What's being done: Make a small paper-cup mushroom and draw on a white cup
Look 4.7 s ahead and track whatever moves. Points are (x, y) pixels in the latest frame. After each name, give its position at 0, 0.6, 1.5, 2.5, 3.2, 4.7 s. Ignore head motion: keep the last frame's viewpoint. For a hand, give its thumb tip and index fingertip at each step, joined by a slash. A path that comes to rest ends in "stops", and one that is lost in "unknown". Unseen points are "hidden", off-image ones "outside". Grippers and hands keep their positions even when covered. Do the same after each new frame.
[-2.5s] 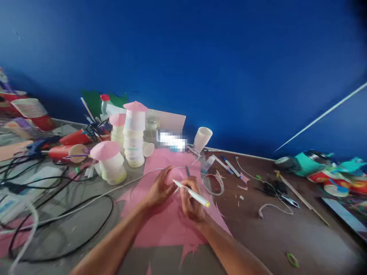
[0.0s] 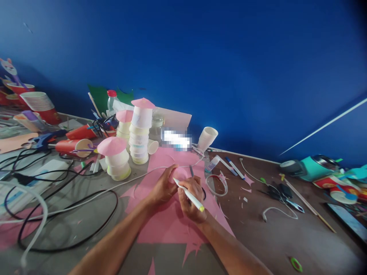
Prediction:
white marker with yellow end: (190, 195) (200, 186) (193, 184) (199, 176) (199, 179) (195, 183)
right hand: (182, 188)/(177, 186) (195, 179)/(192, 169) (185, 181)/(187, 168) (187, 170)/(190, 165) (187, 173)/(190, 170) (188, 178)/(185, 169)

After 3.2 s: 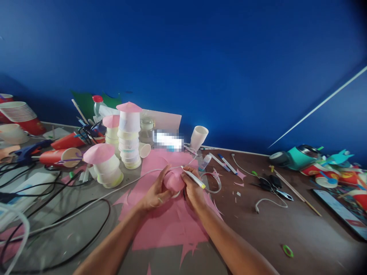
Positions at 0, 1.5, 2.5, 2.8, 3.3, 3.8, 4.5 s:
white marker with yellow end: (194, 178) (190, 183) (184, 183) (191, 183) (191, 195) (191, 196) hidden
left hand: (175, 189)/(170, 165) (176, 189)/(175, 169) (176, 186)/(170, 167) (176, 186)/(172, 169) (177, 186)/(173, 170) stops
right hand: (182, 173)/(185, 170) (183, 179)/(179, 170) (177, 181)/(176, 172) (183, 180)/(184, 169) (184, 190)/(175, 182) (184, 192)/(175, 184) unknown

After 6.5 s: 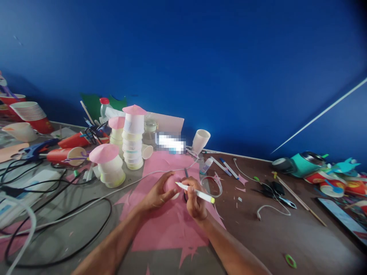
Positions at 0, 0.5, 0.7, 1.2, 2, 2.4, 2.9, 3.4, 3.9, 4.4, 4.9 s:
right hand: (190, 186)/(181, 186) (190, 186)/(180, 185) (189, 185)/(179, 185) (193, 183)/(182, 187) (191, 180)/(183, 183) (190, 181)/(182, 184) (192, 181)/(183, 183) (187, 183)/(180, 185) (189, 183)/(180, 188) (193, 182)/(184, 190) (190, 184)/(183, 193)

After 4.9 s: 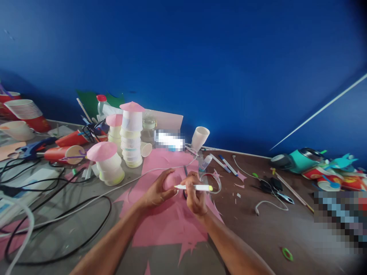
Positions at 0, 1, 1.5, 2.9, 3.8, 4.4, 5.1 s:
white marker with yellow end: (194, 187) (192, 189) (193, 188) (197, 185) (194, 189) (198, 180) (192, 178)
left hand: (178, 189)/(174, 170) (178, 193)/(173, 170) (178, 191)/(174, 169) (178, 189)/(173, 170) (177, 189)/(173, 170) (177, 190)/(174, 170) (177, 190)/(170, 163)
right hand: (190, 181)/(182, 190) (186, 183)/(179, 191) (187, 181)/(182, 189) (190, 178)/(184, 188) (186, 181)/(182, 191) (192, 171)/(187, 166) (180, 174)/(181, 168)

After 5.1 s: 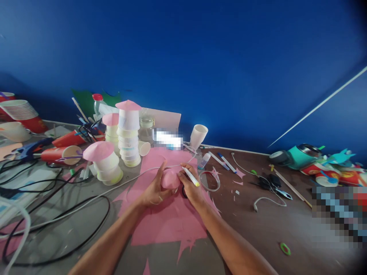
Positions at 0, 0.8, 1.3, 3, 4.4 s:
left hand: (176, 189)/(169, 162) (170, 185)/(162, 160) (175, 181)/(164, 162) (173, 184)/(166, 163) unknown

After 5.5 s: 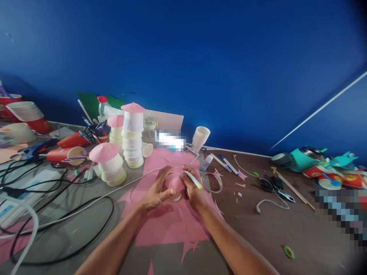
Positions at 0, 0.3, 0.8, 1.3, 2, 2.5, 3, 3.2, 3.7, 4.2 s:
white marker with yellow end: (193, 180) (193, 182) (195, 179) (203, 179) (197, 192) (196, 192) (202, 189) (198, 192) (202, 185) (202, 186)
right hand: (181, 174)/(182, 170) (181, 175)/(184, 171) (184, 173)/(186, 170) (196, 170)/(192, 167) (186, 181)/(184, 192) (186, 182)/(183, 191) (192, 179)/(188, 190) (187, 181)/(185, 192) (193, 174)/(190, 187) (193, 176)/(190, 188)

